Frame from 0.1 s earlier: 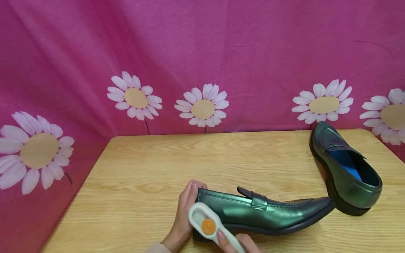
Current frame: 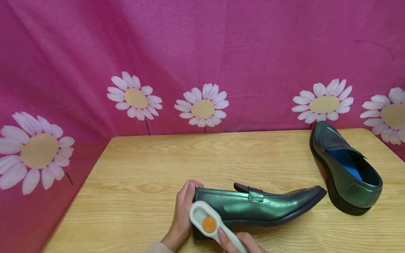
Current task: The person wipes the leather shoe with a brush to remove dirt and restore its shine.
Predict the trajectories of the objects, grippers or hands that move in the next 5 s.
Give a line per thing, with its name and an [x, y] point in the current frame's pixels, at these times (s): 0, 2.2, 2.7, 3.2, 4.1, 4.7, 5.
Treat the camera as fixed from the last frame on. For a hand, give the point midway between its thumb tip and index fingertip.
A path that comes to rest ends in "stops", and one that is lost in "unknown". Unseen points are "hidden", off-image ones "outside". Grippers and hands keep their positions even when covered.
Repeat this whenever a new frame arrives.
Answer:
green leather loafer: [254, 209] [248, 209] [247, 208] [248, 207] [246, 205] stops
white shoe brush with orange button: [213, 228] [210, 218] [206, 225] [225, 208] [227, 207] [202, 233] [220, 213]
right hand: [221, 236] [216, 227] [213, 233] [227, 219] [229, 218] [208, 242] [226, 222]

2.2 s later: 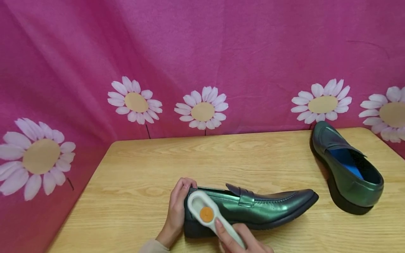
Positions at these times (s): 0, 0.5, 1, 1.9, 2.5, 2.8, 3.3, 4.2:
white shoe brush with orange button: [212, 220] [208, 227] [226, 209] [228, 209] [204, 235] [222, 215] [201, 235] [212, 225]
right hand: [218, 228] [215, 235] [229, 221] [231, 219] [210, 244] [228, 223] [210, 244] [218, 233]

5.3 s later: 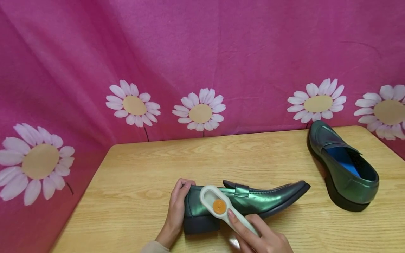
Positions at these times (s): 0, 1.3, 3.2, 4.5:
white shoe brush with orange button: [225, 212] [223, 225] [243, 211] hidden
right hand: [230, 221] [229, 233] [246, 220] unknown

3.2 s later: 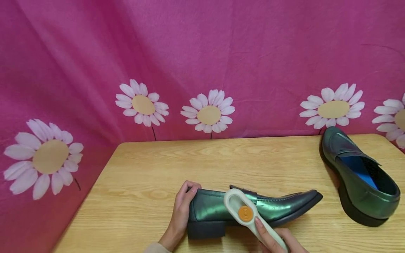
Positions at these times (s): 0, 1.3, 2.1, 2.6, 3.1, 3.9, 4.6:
white shoe brush with orange button: [251, 219] hidden [240, 229] [255, 220] [235, 238] [240, 235] [257, 222]

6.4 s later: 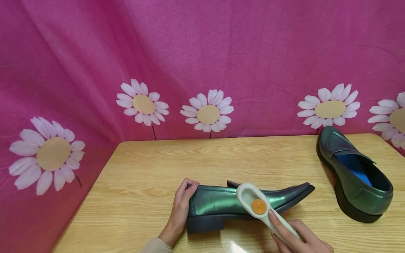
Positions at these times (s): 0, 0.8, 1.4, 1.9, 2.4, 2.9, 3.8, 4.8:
green leather loafer: [247, 202] [246, 202] [245, 201] [246, 202] [247, 204] [237, 203] stops
white shoe brush with orange button: [265, 212] [272, 208] [269, 209] [264, 216] [266, 216] [277, 207] [272, 209] [295, 198]
left hand: [200, 182] [200, 182] [201, 181] [201, 182] [197, 184] [190, 179] stops
right hand: [266, 220] [274, 215] [271, 216] [267, 222] [269, 223] [278, 213] [273, 214] [299, 206]

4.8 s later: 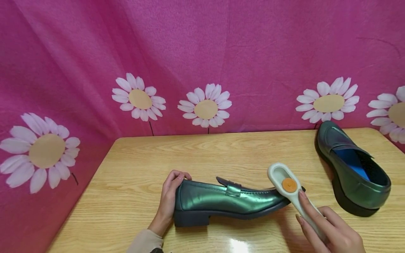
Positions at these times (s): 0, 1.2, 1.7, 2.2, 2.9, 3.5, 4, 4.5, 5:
green leather loafer: [236, 201] [232, 195] [237, 210] stops
white shoe brush with orange button: [294, 193] [295, 192] [286, 197] [288, 197] [273, 203] [273, 203] [259, 208] [255, 206] [238, 225]
left hand: [188, 175] [195, 178] [199, 189] stops
right hand: [298, 202] [299, 200] [288, 203] [291, 203] [277, 208] [276, 208] [263, 212] [257, 211] [247, 228]

